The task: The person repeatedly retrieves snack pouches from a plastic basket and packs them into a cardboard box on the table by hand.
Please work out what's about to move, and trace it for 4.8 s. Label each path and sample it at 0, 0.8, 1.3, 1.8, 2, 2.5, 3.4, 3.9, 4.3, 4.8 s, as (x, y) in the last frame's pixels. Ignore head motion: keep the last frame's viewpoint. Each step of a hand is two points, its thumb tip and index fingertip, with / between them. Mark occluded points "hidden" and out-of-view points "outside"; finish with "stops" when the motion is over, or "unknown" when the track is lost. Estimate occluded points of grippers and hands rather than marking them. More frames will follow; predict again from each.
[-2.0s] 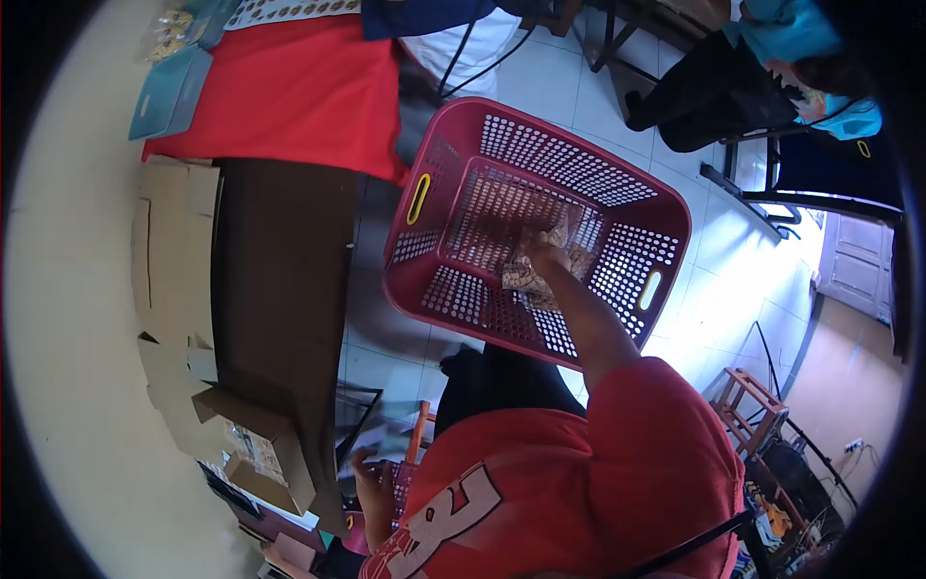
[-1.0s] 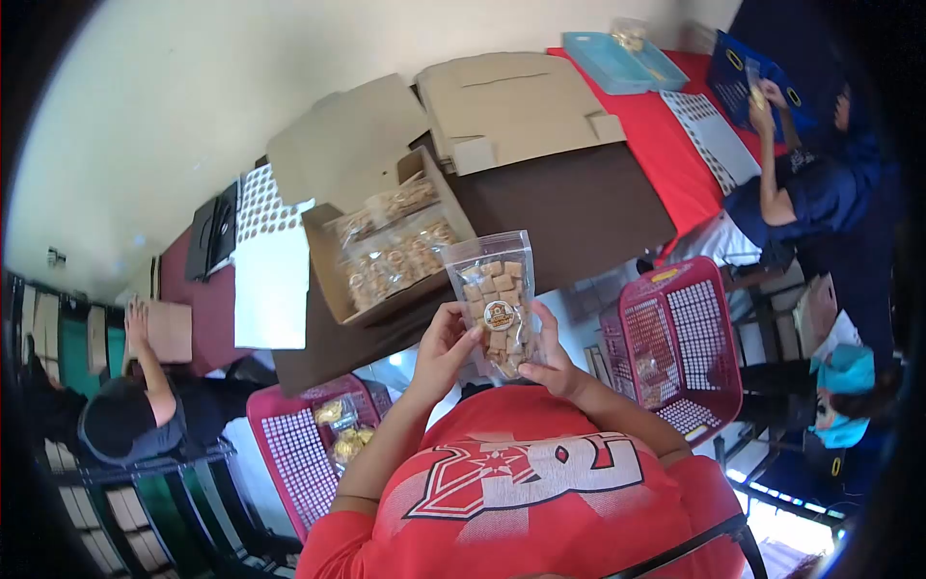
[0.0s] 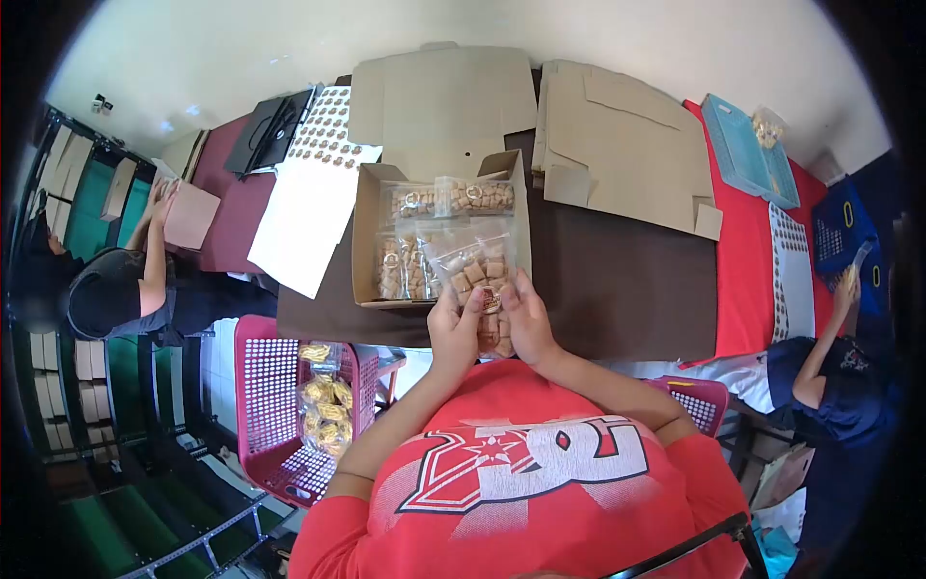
clear pouch of brown square snacks: (479, 285) (419, 242) (401, 238) (397, 240) (402, 242) (409, 243) (401, 249) stops
left hand: (480, 290)/(475, 276) (397, 229)/(414, 247) (387, 225)/(398, 228) (378, 229)/(391, 222) (381, 229)/(395, 225) (390, 226)/(406, 227) (398, 237)/(402, 239) (386, 232)/(397, 231) (388, 231)/(400, 236) (398, 245)/(401, 227)
right hand: (501, 287)/(497, 264) (418, 260)/(438, 228) (396, 234)/(416, 214) (410, 229)/(412, 228) (416, 227)/(415, 227) (403, 261)/(424, 225) (392, 261)/(413, 225) (407, 241)/(405, 233) (388, 260)/(398, 226) (402, 241)/(414, 220)

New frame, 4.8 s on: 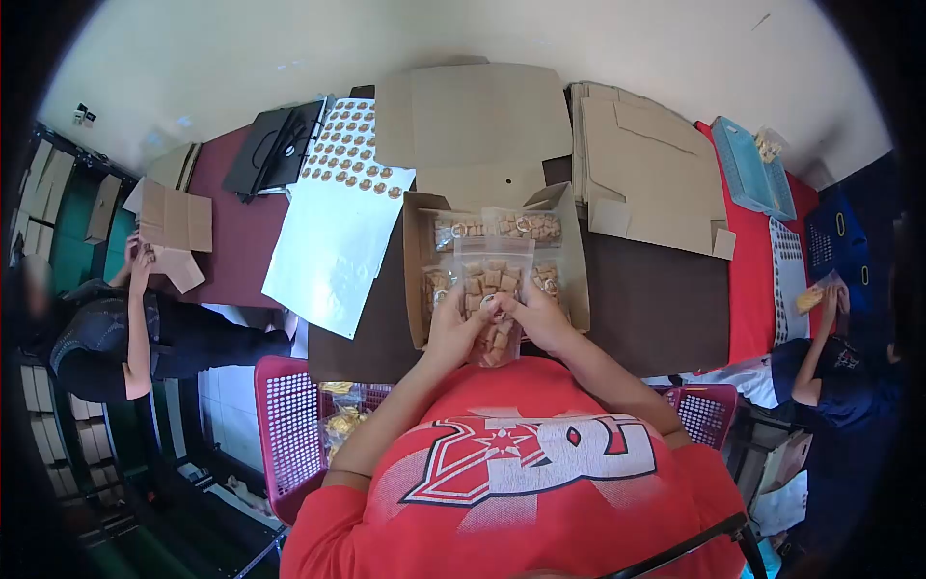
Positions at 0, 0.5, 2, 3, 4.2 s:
clear pouch of brown square snacks: (492, 300) (485, 303) (503, 328) (499, 313) (348, 291)
left hand: (495, 302)/(488, 278) (470, 289)/(476, 275) (485, 309)/(481, 304) (495, 303)/(495, 289) (289, 280)/(313, 278)
right hand: (497, 296)/(496, 268) (501, 292)/(491, 278) (511, 309)/(517, 303) (504, 299)/(506, 279) (567, 304)/(572, 299)

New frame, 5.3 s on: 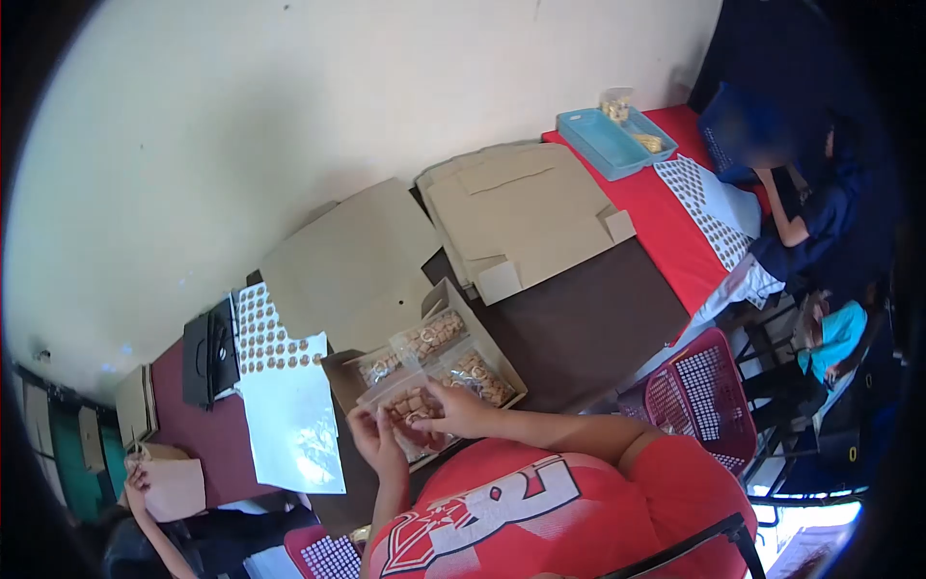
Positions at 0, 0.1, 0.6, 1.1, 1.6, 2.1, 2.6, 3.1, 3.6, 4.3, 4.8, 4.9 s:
clear pouch of brown square snacks: (408, 413) (420, 416) (429, 421) (411, 416) (420, 416) stops
clear pouch of brown square snacks: hidden hidden hidden hidden hidden hidden hidden (684, 453) (694, 436) (542, 495) (497, 454) (490, 443)
left hand: (382, 411)/(376, 411) (391, 404)/(388, 406) (385, 405)/(392, 413) (372, 398)/(378, 402) (406, 423)/(381, 408) (427, 416)/(409, 400) (557, 389)/(550, 375) (648, 410)/(659, 398) (665, 428)/(668, 416) (531, 506)/(520, 496) (482, 459)/(477, 442) (473, 450)/(467, 433)
right hand: (417, 422)/(416, 384) (420, 411)/(421, 394) (418, 385)/(426, 401) (405, 370)/(401, 378) (501, 397)/(498, 382) (643, 443)/(649, 438) (715, 462)/(715, 465) (675, 458)/(682, 458) (688, 441)/(689, 436) (572, 477)/(563, 446) (502, 473)/(493, 427) (493, 463)/(488, 411)

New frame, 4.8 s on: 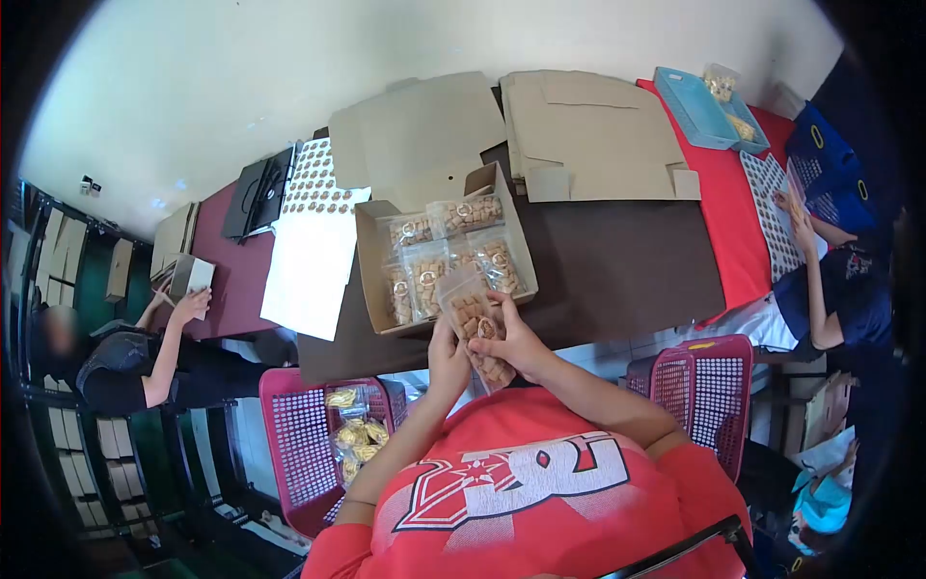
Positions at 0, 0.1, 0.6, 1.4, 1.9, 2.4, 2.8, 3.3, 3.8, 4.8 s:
clear pouch of brown square snacks: (477, 327) (475, 314) (462, 250) (469, 245) (467, 254) (468, 263) (464, 266) (470, 281) (477, 281) (475, 290)
left hand: (462, 327)/(463, 309) (456, 313)/(458, 296) (461, 254)/(444, 244) (455, 243)/(456, 253) (450, 248)/(450, 251) (445, 259)/(447, 267) (449, 260)/(442, 265) (462, 273)/(444, 276) (484, 297)/(454, 269) (465, 277)/(461, 271)
right hand: (472, 343)/(484, 298) (469, 331)/(487, 282) (474, 252)/(478, 238) (472, 239)/(482, 236) (481, 231)/(476, 241) (465, 279)/(477, 242) (461, 270)/(467, 251) (477, 260)/(469, 267) stops

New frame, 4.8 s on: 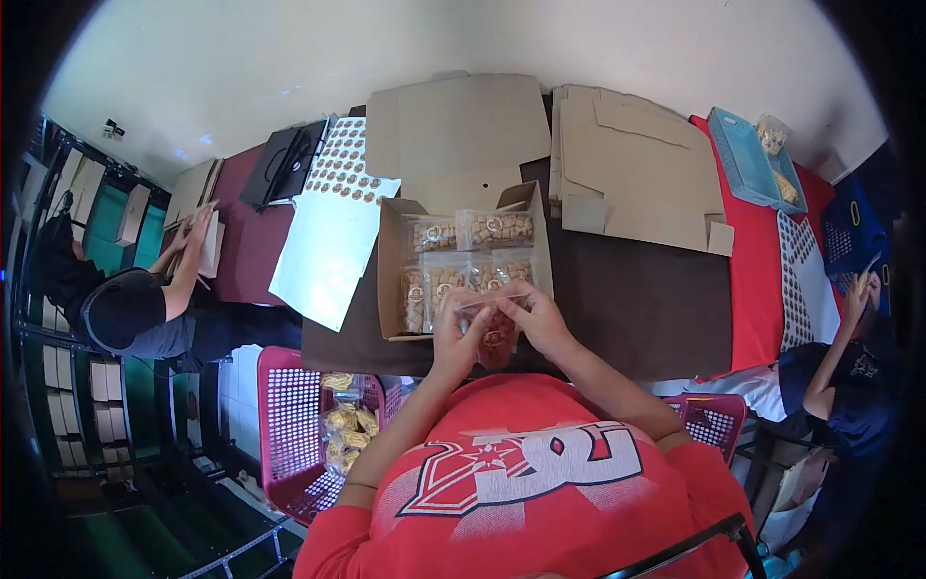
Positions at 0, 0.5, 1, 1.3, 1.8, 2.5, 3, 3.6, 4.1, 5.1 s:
clear pouch of brown square snacks: (493, 327) (487, 340) (481, 315) (488, 306) (487, 325) (507, 308) (490, 284) (471, 283) (479, 292) (485, 296)
left hand: (486, 312)/(483, 304) (463, 307)/(470, 310) (492, 326)/(477, 298) (480, 323)/(484, 308) (466, 320)/(467, 316) (508, 330)/(497, 304) (484, 285)/(475, 285) (451, 265)/(447, 267) (463, 265)/(454, 270) (441, 322)/(449, 296)
right hand: (501, 300)/(498, 297) (511, 314)/(509, 311) (500, 311)/(490, 287) (491, 314)/(497, 286) (500, 330)/(512, 323) (522, 309)/(512, 316) (492, 280)/(497, 274) (462, 279)/(465, 267) (479, 270)/(473, 268) (485, 280)/(507, 260)

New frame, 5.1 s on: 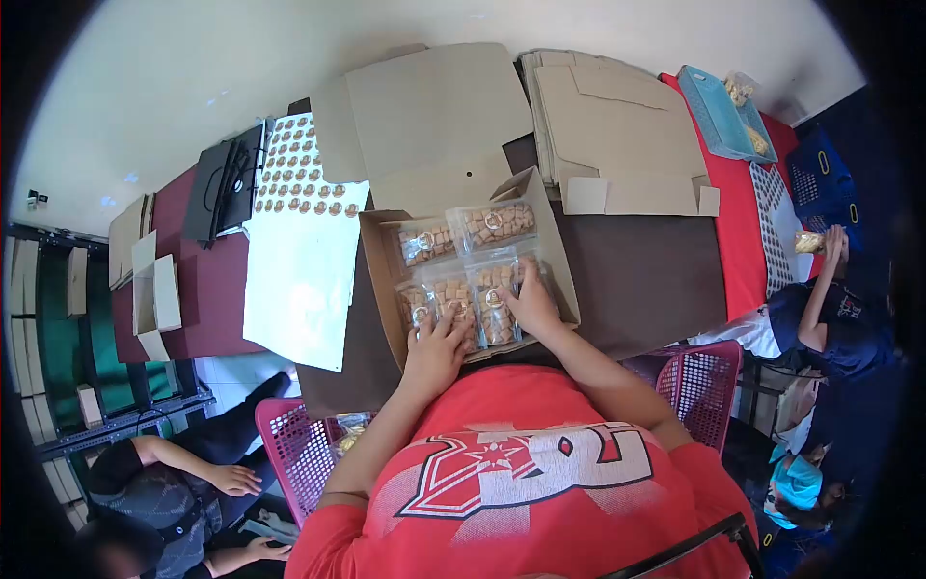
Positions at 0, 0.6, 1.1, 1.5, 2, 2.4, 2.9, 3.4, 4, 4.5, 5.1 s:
clear pouch of brown square snacks: hidden hidden hidden hidden (675, 446) (659, 428) (680, 424) (695, 365) (479, 384) (532, 354) (558, 311)
left hand: (467, 348)/(470, 317) (468, 347)/(472, 319) (492, 347)/(498, 320) (561, 355)/(573, 330) (655, 406)/(669, 392) (625, 416)/(625, 403) (584, 434)/(577, 419) (638, 441)/(633, 406) (455, 394)/(455, 356) (516, 366)/(502, 353) (538, 321)/(529, 323)
right hand: (502, 289)/(520, 262) (492, 305)/(507, 273) (516, 333)/(526, 314) (598, 370)/(603, 356) (664, 439)/(665, 438) (654, 425)/(667, 419) (684, 423)/(687, 421) (711, 387)/(712, 379) (554, 402)/(554, 389) (536, 361)/(537, 324) (572, 312)/(561, 301)

